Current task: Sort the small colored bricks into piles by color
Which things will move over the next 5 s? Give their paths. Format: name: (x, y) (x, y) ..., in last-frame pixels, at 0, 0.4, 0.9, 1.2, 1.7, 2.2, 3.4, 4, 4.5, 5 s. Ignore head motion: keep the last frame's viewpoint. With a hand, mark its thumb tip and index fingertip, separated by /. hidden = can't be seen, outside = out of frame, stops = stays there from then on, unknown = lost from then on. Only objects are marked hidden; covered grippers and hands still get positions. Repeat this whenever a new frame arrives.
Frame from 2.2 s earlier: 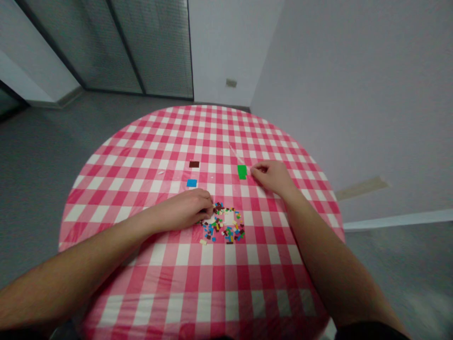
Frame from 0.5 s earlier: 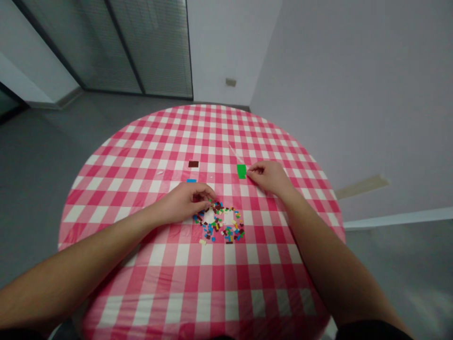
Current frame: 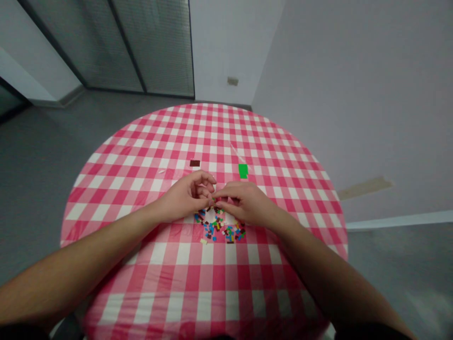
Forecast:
small green brick: (213, 199) (215, 200) (221, 195) (216, 198) (231, 189) (244, 182) (247, 181) (248, 179) stops
small blue brick: hidden hidden hidden hidden (214, 203) (211, 193) (197, 181) (197, 183) (198, 184) hidden
left hand: (214, 204)/(214, 185) (215, 204)/(215, 185) (217, 204)/(218, 190) (219, 203)/(217, 189) (218, 204)/(217, 187) (213, 192)/(212, 182) (201, 174)/(199, 169) (202, 175)/(199, 171) (203, 176)/(201, 174) (203, 177)/(201, 175)
right hand: (216, 203)/(209, 204) (216, 202)/(211, 202) (223, 198)/(217, 199) (219, 200)/(212, 201) (216, 203)/(211, 202) (247, 186)/(243, 187) (251, 186)/(248, 186) (251, 182)/(248, 183) (252, 178)/(250, 181) (251, 178)/(249, 182)

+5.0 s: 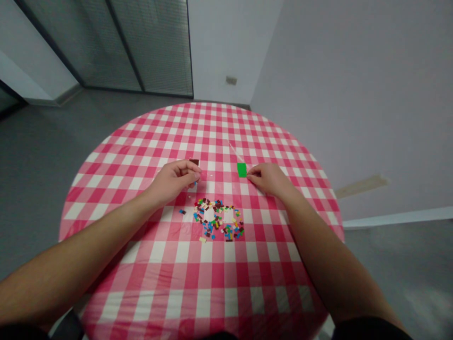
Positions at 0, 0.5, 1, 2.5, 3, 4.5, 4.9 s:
left hand: (202, 175)/(200, 174) (202, 178)/(201, 177) (201, 203)/(203, 209) (203, 200)/(202, 206) (202, 201)/(206, 207) (203, 201)/(203, 208) (203, 201)/(203, 208)
right hand: (249, 176)/(247, 180) (249, 176)/(247, 181) (249, 174)/(247, 179) (245, 176)/(243, 180) (244, 176)/(244, 181) (226, 209)/(224, 214) (228, 203)/(226, 208)

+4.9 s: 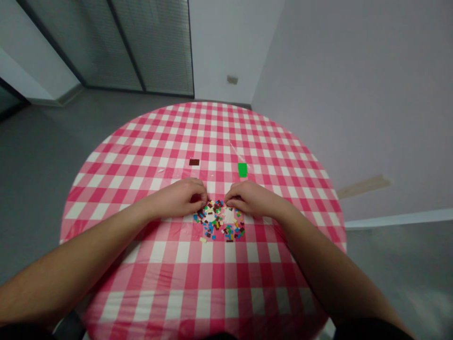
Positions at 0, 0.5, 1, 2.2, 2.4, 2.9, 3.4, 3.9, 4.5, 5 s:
left hand: (203, 201)/(204, 208) (203, 203)/(204, 209) (203, 203)/(204, 210) (204, 204)/(203, 210) (204, 204)/(204, 210) (204, 204)/(203, 210) (204, 204)/(203, 210) (209, 203)/(207, 209) (215, 196)/(213, 200) (215, 197)/(216, 200)
right hand: (228, 203)/(227, 208) (232, 199)/(228, 204) (228, 203)/(221, 205) (257, 177)/(258, 184) (253, 176)/(256, 184) (252, 175)/(252, 181) (250, 174)/(252, 181) (254, 167)/(252, 171) (214, 199)/(210, 198) (215, 199)/(211, 199)

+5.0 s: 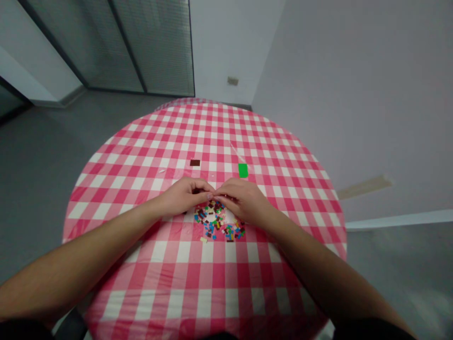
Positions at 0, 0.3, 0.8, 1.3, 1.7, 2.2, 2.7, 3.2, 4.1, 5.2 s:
small green brick: hidden hidden hidden hidden (214, 198) (214, 197) (216, 196) (249, 181) stops
left hand: (216, 198)/(216, 200) (216, 197)/(213, 201) (207, 198)/(208, 202) (209, 204)/(209, 208) (212, 197)/(212, 202) (211, 196)/(216, 197) (215, 199)/(210, 193) (214, 197)/(210, 194) (214, 198)/(210, 199) (214, 199)/(210, 201)
right hand: (215, 199)/(211, 199) (215, 199)/(212, 200) (224, 210)/(219, 213) (224, 206)/(222, 209) (217, 201)/(217, 202) (214, 200)/(216, 195) (214, 200)/(211, 197) (251, 183)/(250, 182) (253, 181)/(251, 182) (256, 180)/(253, 182)

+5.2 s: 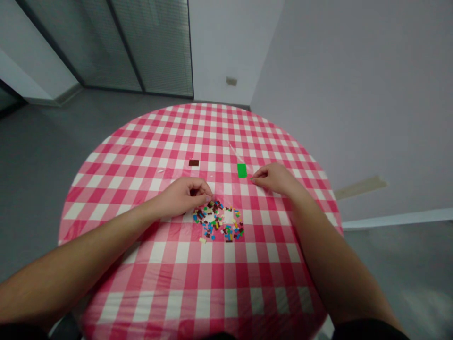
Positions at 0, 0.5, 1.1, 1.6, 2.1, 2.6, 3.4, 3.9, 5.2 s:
small brown brick: hidden hidden hidden hidden hidden hidden (213, 197) (200, 178) (190, 168)
left hand: (213, 199)/(209, 201) (213, 200)/(210, 201) (213, 200)/(210, 201) (213, 200)/(209, 201) (204, 190)/(205, 190) (205, 196)/(211, 200) (212, 199)/(216, 198) (197, 179)/(200, 181) (182, 171)/(190, 171)
right hand: (255, 180)/(252, 182) (250, 178)/(250, 182) (249, 178)/(250, 182) (249, 178)/(250, 181) (249, 178)/(251, 182) (217, 203)/(213, 204) (211, 200)/(221, 190) (214, 194)/(221, 190) (215, 196)/(220, 194)

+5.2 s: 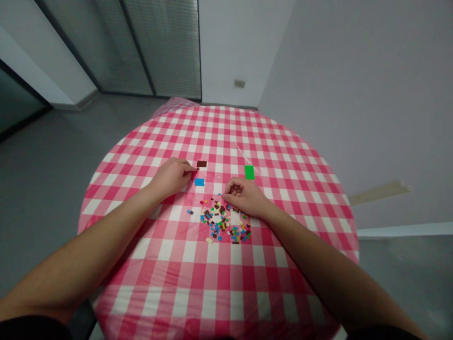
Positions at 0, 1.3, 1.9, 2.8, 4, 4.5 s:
left hand: (191, 172)/(198, 172) (192, 172)/(199, 170) (198, 175)/(204, 177) (197, 173)/(203, 175) (204, 175)/(207, 172) (203, 175)/(205, 174)
right hand: (222, 198)/(227, 196) (222, 198)/(227, 196) (227, 210)/(222, 212) (225, 187)/(223, 189) (232, 188)/(226, 188) (232, 187)/(225, 188)

